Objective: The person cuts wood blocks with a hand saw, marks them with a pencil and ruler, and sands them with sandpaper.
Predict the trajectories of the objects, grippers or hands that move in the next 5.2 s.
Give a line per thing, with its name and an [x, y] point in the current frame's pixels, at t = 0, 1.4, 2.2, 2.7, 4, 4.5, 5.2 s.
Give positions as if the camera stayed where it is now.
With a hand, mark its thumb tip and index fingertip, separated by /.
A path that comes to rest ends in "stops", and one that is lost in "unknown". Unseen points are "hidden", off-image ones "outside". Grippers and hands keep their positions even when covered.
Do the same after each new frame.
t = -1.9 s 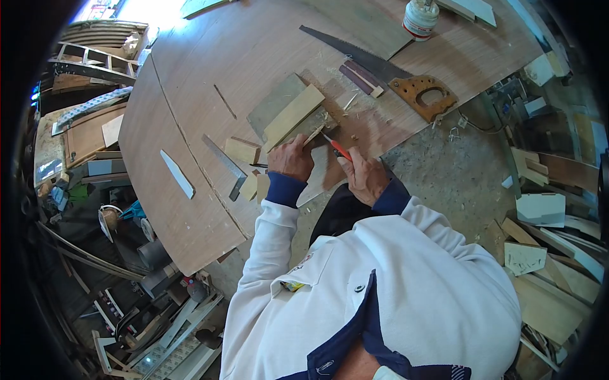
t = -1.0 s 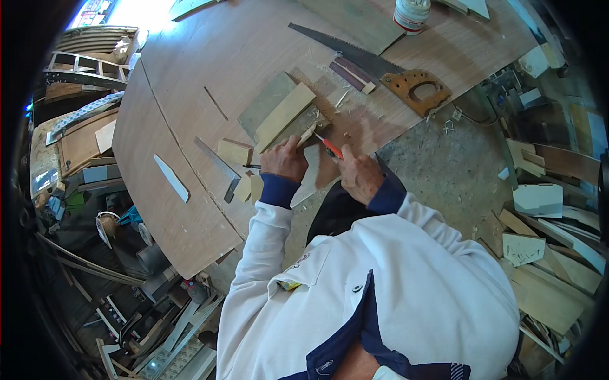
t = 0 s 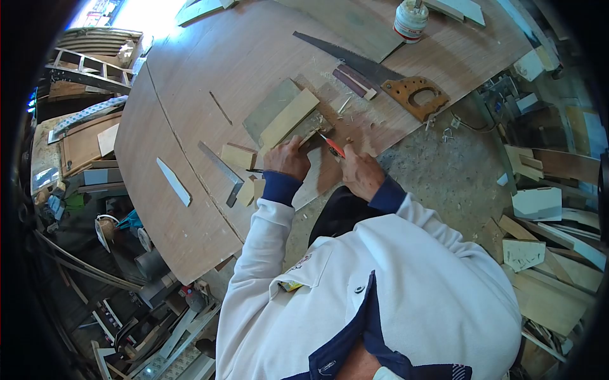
red utility knife: [335, 147] [348, 115] [330, 138] [331, 141] [348, 112] [367, 94] [352, 111]
flat square wooden board: [310, 140] [310, 155] [304, 141] [306, 142] [316, 149] [325, 142] [321, 135]
left hand: [305, 143]/[301, 145] [306, 153]/[303, 140] [297, 147]/[292, 137] [299, 148]/[293, 141] [309, 142]/[296, 120] [317, 134]/[300, 116] [305, 124]/[293, 114]
right hand: [344, 165]/[349, 158] [337, 132]/[334, 137] [337, 141]/[340, 149] [335, 146]/[340, 149] [329, 128]/[338, 132] [354, 107]/[353, 121] [356, 123]/[361, 111]

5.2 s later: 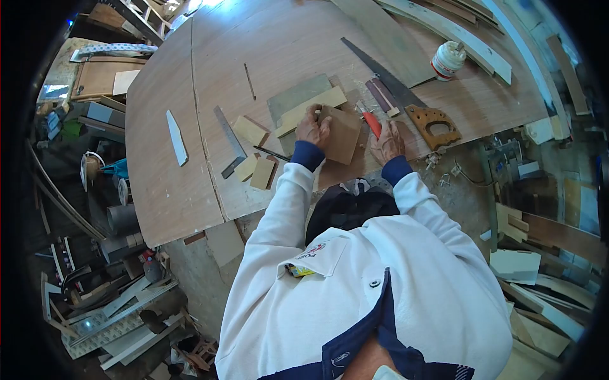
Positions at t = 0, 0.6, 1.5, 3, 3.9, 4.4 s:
flat square wooden board: [339, 134] [320, 114] [317, 114] [320, 127] [315, 126] [315, 126]
small pale wood block: [250, 131] [250, 131] [232, 128] [306, 108] [302, 114] [298, 110]
long pale wood strip: [310, 110] [288, 93] stops
left hand: [328, 118]/[319, 107] [306, 103]/[295, 94] [244, 126]/[228, 121] [307, 119]/[302, 112] [306, 114]/[304, 108] [293, 100]/[291, 97]
right hand: [374, 133]/[381, 124] [362, 136]/[369, 116] [322, 139]/[335, 119] [320, 150]/[333, 110] [315, 150]/[333, 111] [314, 149]/[331, 109]

